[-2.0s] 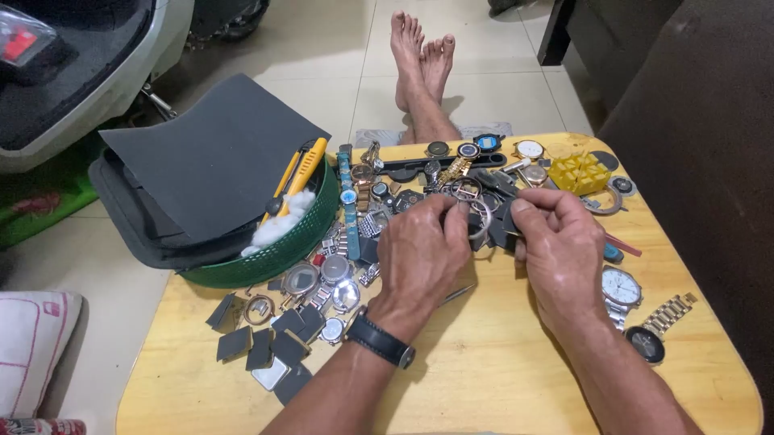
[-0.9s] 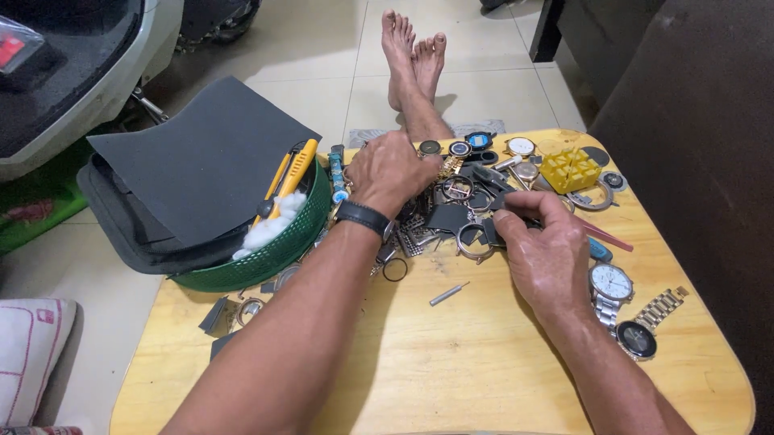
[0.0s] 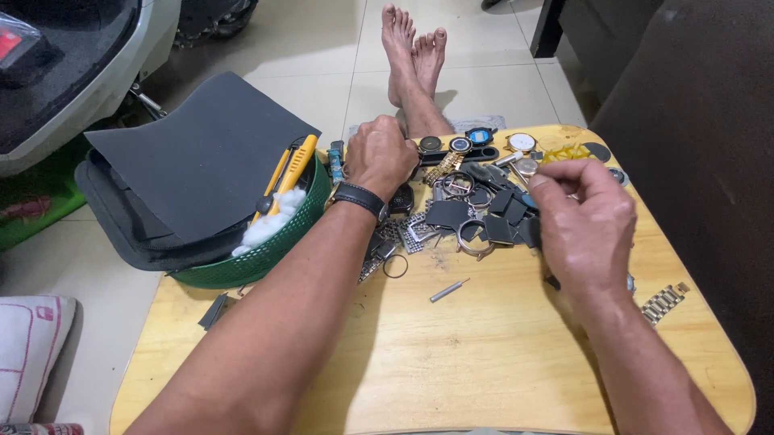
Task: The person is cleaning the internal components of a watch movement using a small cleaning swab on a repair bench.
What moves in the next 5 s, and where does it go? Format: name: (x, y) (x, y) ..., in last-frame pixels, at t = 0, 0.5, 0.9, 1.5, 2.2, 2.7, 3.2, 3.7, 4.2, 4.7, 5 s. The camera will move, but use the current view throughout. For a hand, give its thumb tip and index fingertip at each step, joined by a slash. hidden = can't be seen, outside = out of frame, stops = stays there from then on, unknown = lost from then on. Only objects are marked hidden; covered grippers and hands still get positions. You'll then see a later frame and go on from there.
silver watch with white dial: (629, 284) (629, 284) (629, 284) (629, 284) (629, 284) (629, 284) (629, 284) (615, 289) (586, 257) (438, 203) (426, 212)
red tweezers: hidden hidden hidden (461, 177) (313, 191) (425, 197) (499, 192) (579, 166) (573, 164) (476, 201) (457, 221)
small white cotton wad: hidden hidden hidden hidden (292, 198) (399, 182) (476, 177) (558, 152) (549, 149) (457, 184) (434, 204)
left hand: (402, 146)/(401, 148) (428, 168)/(417, 150) (432, 171)/(419, 145) (412, 179)/(410, 167) (396, 243)/(392, 250) (378, 181)/(390, 189) (467, 210)/(464, 207) (608, 297)/(581, 268) (586, 263)/(575, 273) (442, 198)/(433, 204) (423, 213)/(422, 213)
right hand: (536, 187)/(537, 175) (568, 201)/(565, 190) (562, 205)/(562, 208) (449, 191)/(452, 164) (330, 200)/(325, 195) (437, 218)/(436, 204) (501, 205)/(499, 194) (588, 183)/(591, 176) (577, 182)/(578, 174) (482, 215)/(483, 208) (455, 234)/(459, 225)

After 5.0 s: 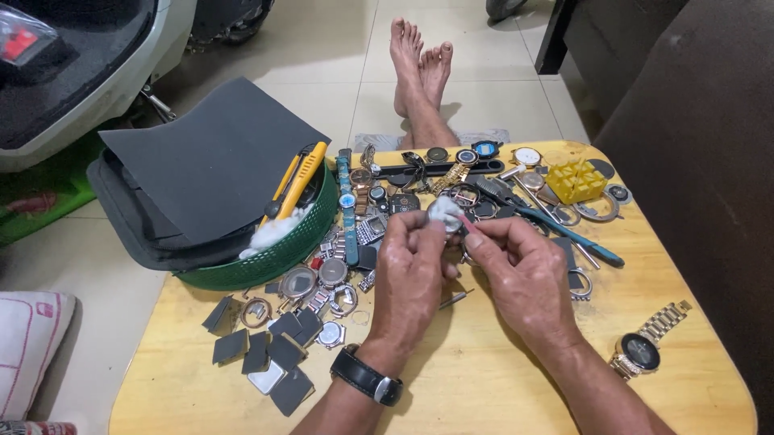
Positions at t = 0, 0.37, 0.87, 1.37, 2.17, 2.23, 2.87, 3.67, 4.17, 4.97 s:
silver watch with white dial: (444, 216) (429, 227) (431, 233) (418, 228) (416, 231) (416, 228) (421, 230) (416, 235) (416, 235) (422, 227)
red tweezers: (470, 227) (471, 251) (474, 253) (452, 252) (437, 237) (437, 243) (444, 234) (462, 260) (461, 250) (458, 238)
small white cotton wad: (447, 210) (428, 215) (430, 225) (419, 241) (414, 220) (415, 226) (425, 222) (419, 232) (421, 231) (430, 223)
left hand: (438, 219)/(435, 219) (425, 220)/(421, 224) (427, 231)/(422, 229) (416, 251)/(406, 225) (415, 249)/(408, 224) (415, 249)/(407, 225) (416, 249)/(412, 224) (408, 225)/(408, 232) (403, 232)/(409, 233) (405, 235)/(411, 223)
right hand: (468, 241)/(471, 232) (456, 251)/(457, 235) (458, 256)/(457, 237) (450, 258)/(442, 247) (436, 248)/(431, 238) (443, 252)/(438, 242) (449, 248)/(444, 240) (444, 261)/(444, 241) (456, 255)/(447, 244) (464, 252)/(458, 241)

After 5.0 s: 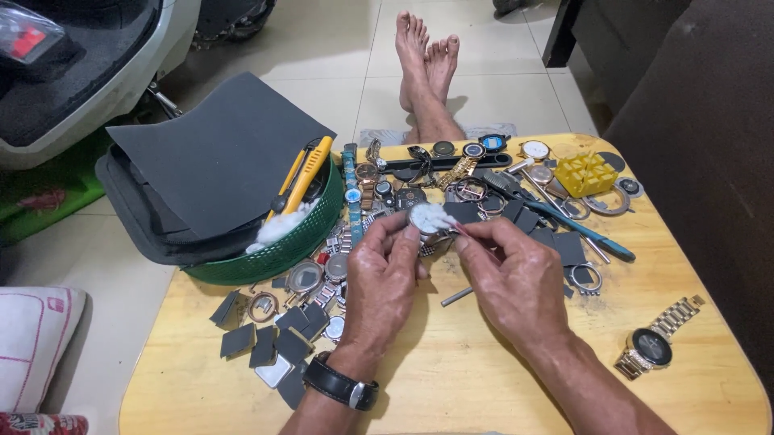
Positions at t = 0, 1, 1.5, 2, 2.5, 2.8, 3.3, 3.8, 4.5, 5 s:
red tweezers: (463, 232) (446, 233) (450, 236) (460, 231) (454, 238) (450, 231) (452, 239) (459, 248) (452, 245) (453, 243)
right hand: (469, 246)/(463, 235) (451, 245)/(444, 235) (449, 246)/(444, 236) (462, 244)/(457, 230) (456, 248)/(448, 237) (453, 242)/(445, 231) (454, 247)/(448, 235) stops

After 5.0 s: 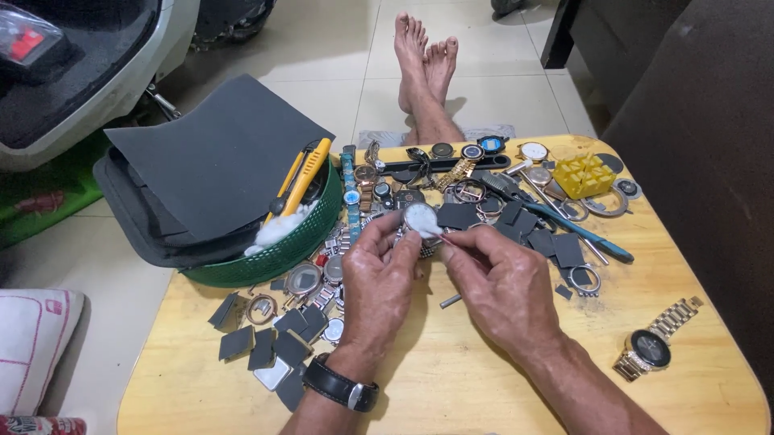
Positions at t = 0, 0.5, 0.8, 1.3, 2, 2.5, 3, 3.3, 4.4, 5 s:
silver watch with white dial: (420, 219) (425, 220) (425, 222) (421, 218) (420, 220) (427, 228) (418, 217) (422, 218) (423, 215) (436, 227)
red tweezers: (451, 244) (462, 230) (447, 243) (447, 241) (449, 245) (447, 233) (465, 241) (451, 248) (459, 242) (460, 227)
small white cotton wad: (424, 224) (440, 213) (424, 223) (423, 223) (421, 224) (427, 216) (436, 221) (419, 226) (430, 227) (440, 215)
left hand: (411, 237)/(406, 214) (415, 236)/(411, 211) (416, 237)/(414, 212) (408, 234)/(405, 211) (407, 238)/(406, 215) (420, 248)/(419, 219) (408, 242)/(405, 210) (412, 245)/(407, 208) (410, 249)/(406, 212) (424, 254)/(424, 213)
right hand: (451, 252)/(444, 242) (461, 242)/(457, 230) (448, 252)/(441, 241) (448, 252)/(441, 241) (446, 255)/(441, 242) (447, 242)/(443, 233) (463, 253)/(459, 239) (443, 251)/(437, 241) (458, 249)/(450, 239) (459, 239)/(457, 230)

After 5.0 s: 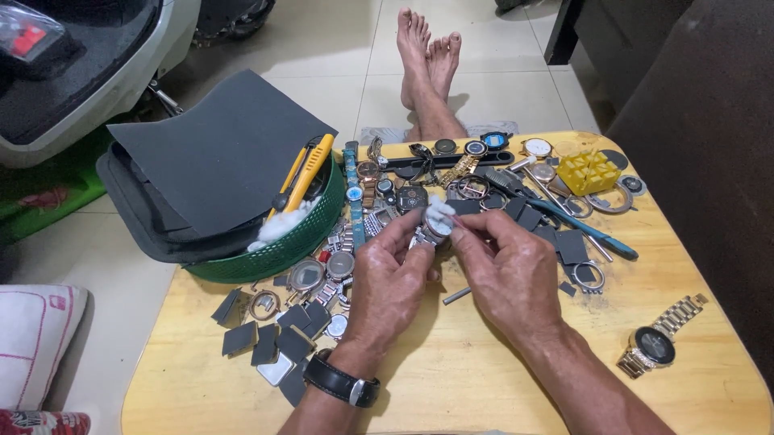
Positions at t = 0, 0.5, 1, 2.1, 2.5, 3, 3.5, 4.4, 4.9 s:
red tweezers: (461, 224) (457, 225) (458, 233) (457, 221) (449, 235) (461, 221) (458, 226) (458, 228) (464, 243)
left hand: (424, 251)/(425, 209) (417, 248)/(415, 211) (418, 250)/(417, 212) (419, 246)/(418, 208) (416, 246)/(414, 209) (419, 248)/(420, 211) (419, 247)/(420, 210) (426, 252)/(422, 212) (421, 234)/(419, 211)
right hand: (460, 236)/(457, 227) (459, 239)/(456, 226) (459, 245)/(453, 231) (460, 235)/(454, 221) (453, 246)/(446, 235) (465, 237)/(460, 224) (459, 238)/(451, 226) (458, 244)/(456, 230) (451, 255)/(447, 231)

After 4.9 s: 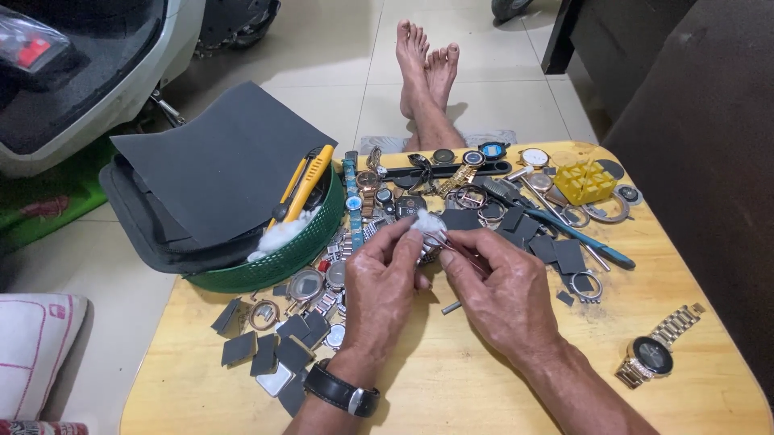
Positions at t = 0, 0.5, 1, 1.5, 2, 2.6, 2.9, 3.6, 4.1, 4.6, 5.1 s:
red tweezers: (462, 251) (464, 251) (455, 232) (451, 248) (460, 232) (460, 248) (461, 237) (455, 245) (452, 251) (468, 234) (462, 244)
small white cotton wad: (428, 222) (431, 225) (436, 216) (425, 227) (441, 218) (433, 227) (441, 219) (433, 228) (422, 237) (449, 219) (438, 224)
right hand: (450, 263)/(445, 239) (457, 257)/(451, 241) (457, 245)/(453, 233) (453, 258)/(445, 244) (463, 248)/(458, 235) (464, 261)/(456, 248) (463, 250)/(459, 235) (455, 264)/(452, 251) (455, 264)/(447, 251) (474, 250)/(468, 238) (460, 257)/(458, 242)

